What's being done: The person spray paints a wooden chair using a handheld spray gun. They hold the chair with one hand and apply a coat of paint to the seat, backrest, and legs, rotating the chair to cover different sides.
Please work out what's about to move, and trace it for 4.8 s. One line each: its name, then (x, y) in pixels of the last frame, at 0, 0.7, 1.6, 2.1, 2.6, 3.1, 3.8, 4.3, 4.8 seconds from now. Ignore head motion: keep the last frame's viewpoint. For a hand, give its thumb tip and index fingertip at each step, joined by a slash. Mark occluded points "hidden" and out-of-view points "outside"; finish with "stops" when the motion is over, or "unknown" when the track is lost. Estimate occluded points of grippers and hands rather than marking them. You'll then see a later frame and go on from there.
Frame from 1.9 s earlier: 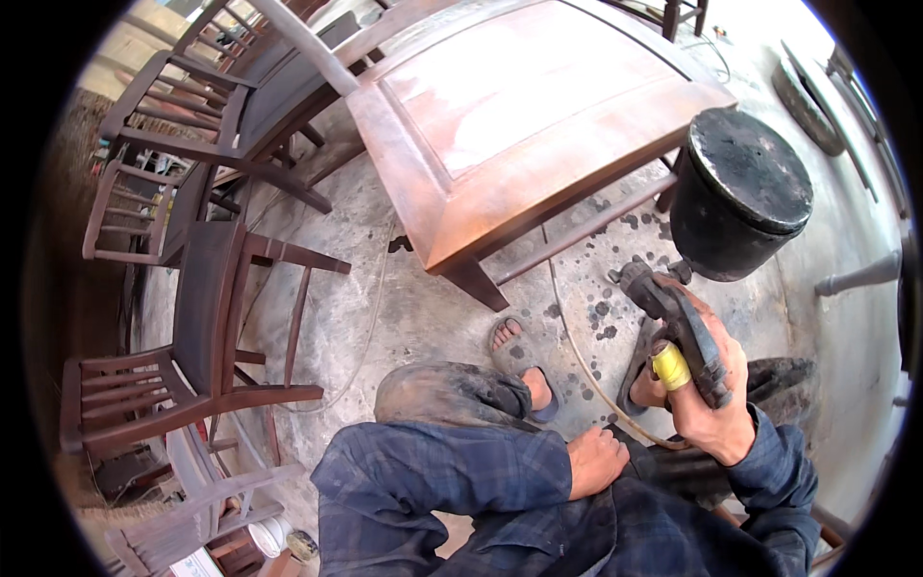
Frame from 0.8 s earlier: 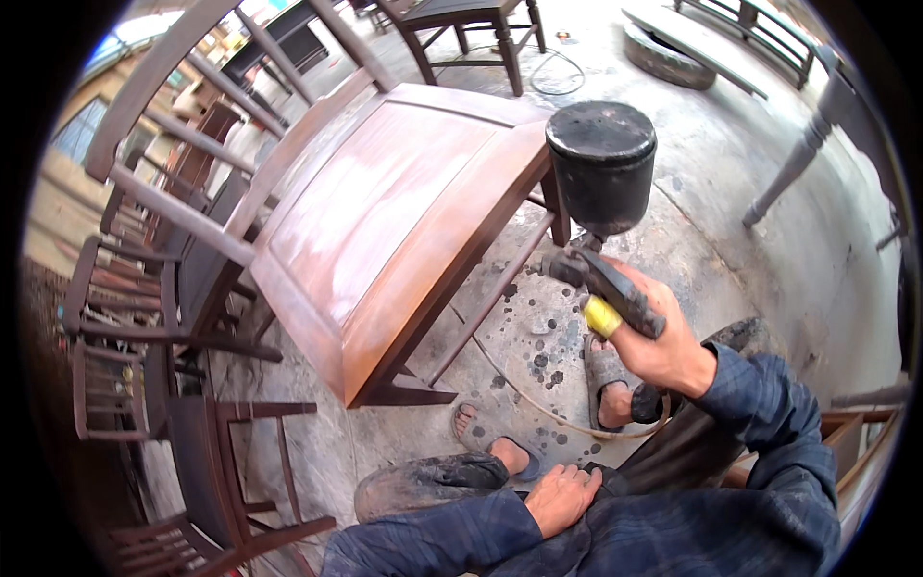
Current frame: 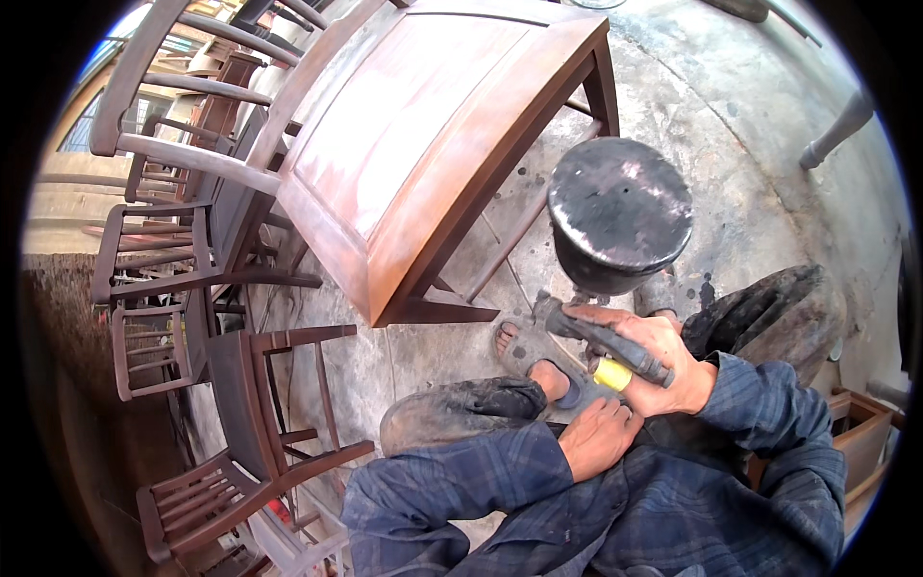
spray gun with black paint cup: (591, 320) (609, 279) (601, 300) (686, 172) (696, 135) (724, 84) (704, 123) (666, 203) (668, 165)
right hand: (602, 367)/(587, 343) (612, 327)/(601, 301) (612, 343)/(596, 308) (674, 208)/(662, 166) (686, 163)/(671, 133) (705, 97)/(695, 98) (690, 142)/(679, 112) (661, 248)/(651, 198) (662, 194)/(659, 163)

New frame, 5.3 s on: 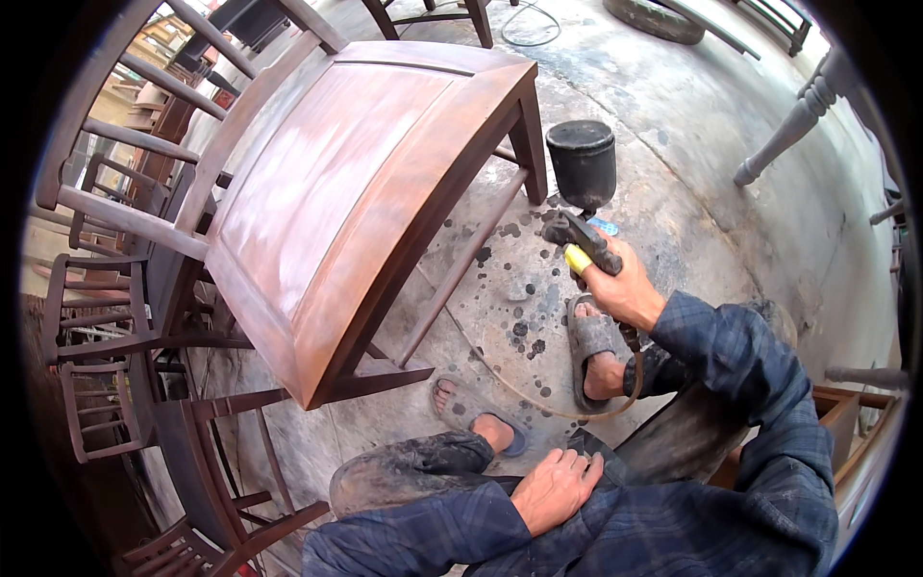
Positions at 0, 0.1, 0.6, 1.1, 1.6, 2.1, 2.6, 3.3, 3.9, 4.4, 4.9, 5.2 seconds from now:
spray gun with black paint cup: (580, 228) (573, 240) (589, 193) (529, 298) (474, 370) (528, 285) (570, 211) (482, 361) (522, 299) (558, 256) (585, 187) (563, 241)
right hand: (570, 259)/(563, 236) (567, 269)/(557, 245) (580, 220)/(572, 203) (528, 330)/(517, 302) (479, 397)/(463, 367) (522, 317)/(512, 293) (557, 239)/(553, 220) (494, 391)/(477, 363) (521, 329)/(508, 297) (549, 283)/(543, 264) (573, 212)/(570, 196) (557, 268)/(549, 247)

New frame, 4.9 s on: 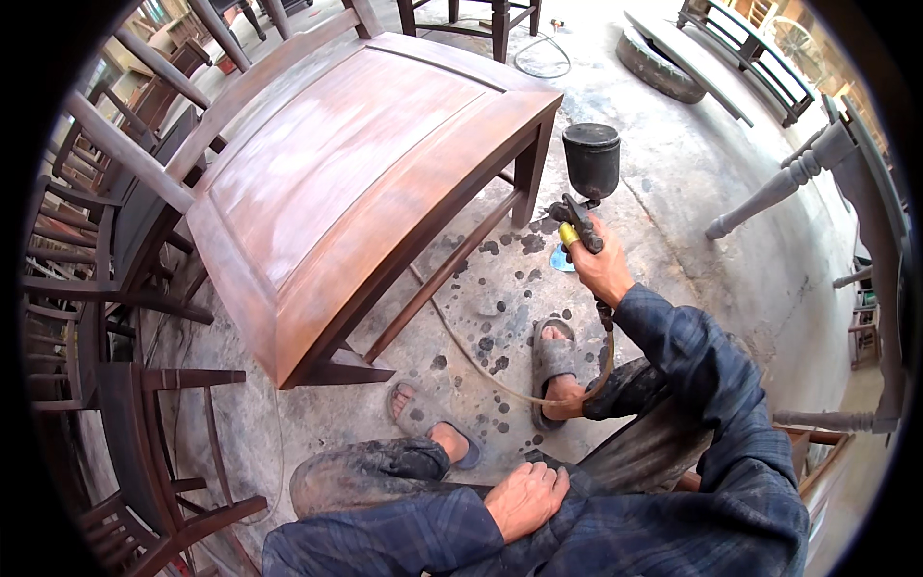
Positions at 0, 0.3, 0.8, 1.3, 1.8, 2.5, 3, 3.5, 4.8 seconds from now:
spray gun with black paint cup: (580, 216) (553, 261) (543, 283) (499, 343) (562, 252) (690, 142) (686, 147) (681, 168) (509, 395)
right hand: (566, 237)/(564, 222) (543, 285)/(538, 266) (532, 310)/(526, 283) (501, 373)/(488, 342) (551, 274)/(548, 261) (674, 164)/(661, 158) (671, 167)/(663, 175) (667, 194)/(655, 194) (525, 450)/(506, 432)

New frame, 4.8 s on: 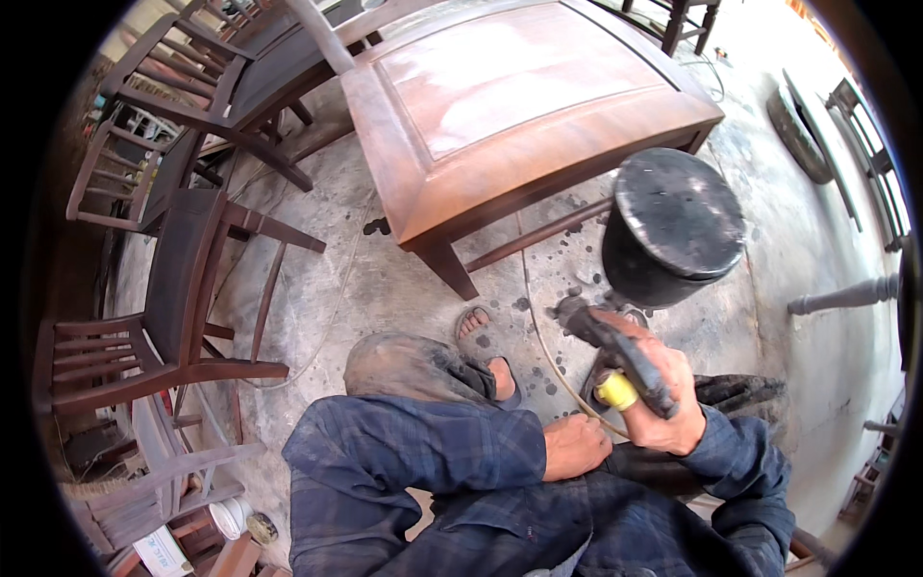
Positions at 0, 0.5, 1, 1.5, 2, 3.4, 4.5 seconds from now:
spray gun with black paint cup: (617, 329) (634, 307) (643, 303) (698, 290) (791, 237) stops
left hand: (591, 452)/(601, 442) (590, 456)/(604, 441) (582, 454)/(606, 439) (575, 451)/(603, 435) (582, 438)/(609, 422) (421, 187)/(425, 150) (466, 220)/(464, 162)
right hand: (608, 387)/(602, 361) (621, 359)/(616, 314) (634, 350)/(632, 311) (687, 322)/(692, 277) (772, 245)/(769, 223) (765, 259)/(763, 245) (770, 243)/(772, 222)

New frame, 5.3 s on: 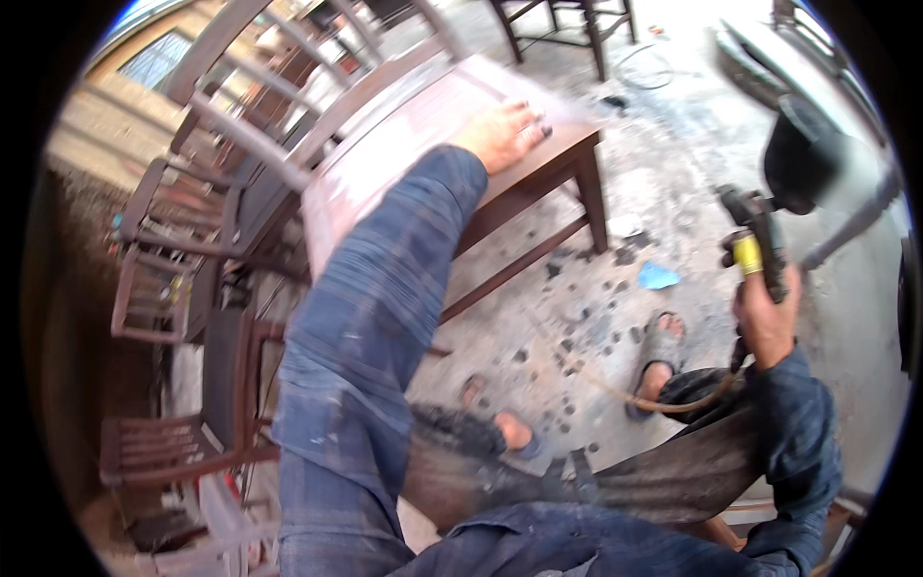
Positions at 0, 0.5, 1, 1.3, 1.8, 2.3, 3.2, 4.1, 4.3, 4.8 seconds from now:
spray gun with black paint cup: (760, 219) (739, 221) (700, 242) (711, 239) (646, 260) (661, 269) (697, 263) (720, 235) (714, 239) (704, 268)
pale reddish-brown wooden chair: (404, 151) (422, 163) (413, 184) (401, 203) (414, 214) (432, 201) (468, 188) (455, 225) (426, 221) (442, 153)
left hand: (530, 132)/(530, 112) (620, 135)/(583, 146) (596, 203)/(572, 214) (568, 296)/(544, 304) (444, 139)/(432, 106) (454, 18)/(437, 14) (726, 95)/(680, 22) (588, 315)/(574, 269) (555, 290)/(540, 249) (410, 199)/(403, 141)
right hand: (745, 246)/(739, 219) (721, 247)/(728, 212) (691, 263)/(695, 230) (704, 261)/(709, 231) (641, 288)/(643, 254) (655, 298)/(660, 265) (687, 282)/(691, 259) (707, 250)/(702, 250) (704, 256)/(697, 255) (688, 299)/(682, 275)

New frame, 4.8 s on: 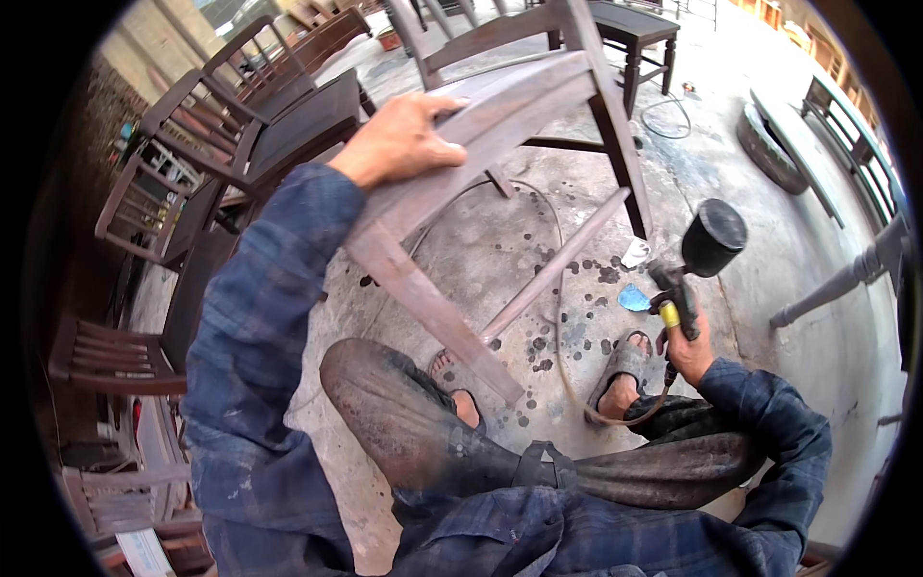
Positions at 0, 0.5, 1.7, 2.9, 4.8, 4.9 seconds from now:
spray gun with black paint cup: (681, 284) (567, 314) (520, 172) (524, 198) (486, 164) (468, 143)
pale reddish-brown wooden chair: (490, 123) (440, 103) (450, 75) (447, 78) (435, 98) (418, 98)
left hand: (450, 153)/(454, 107) (419, 101)/(410, 72) (446, 67)/(415, 47) (451, 66)/(415, 48) (458, 67)/(430, 52) (456, 67)/(429, 52)
right hand: (663, 307)/(659, 288) (563, 333)/(565, 308) (508, 183)/(510, 168) (513, 207)/(516, 195) (474, 176)/(482, 160) (471, 155)/(478, 141)

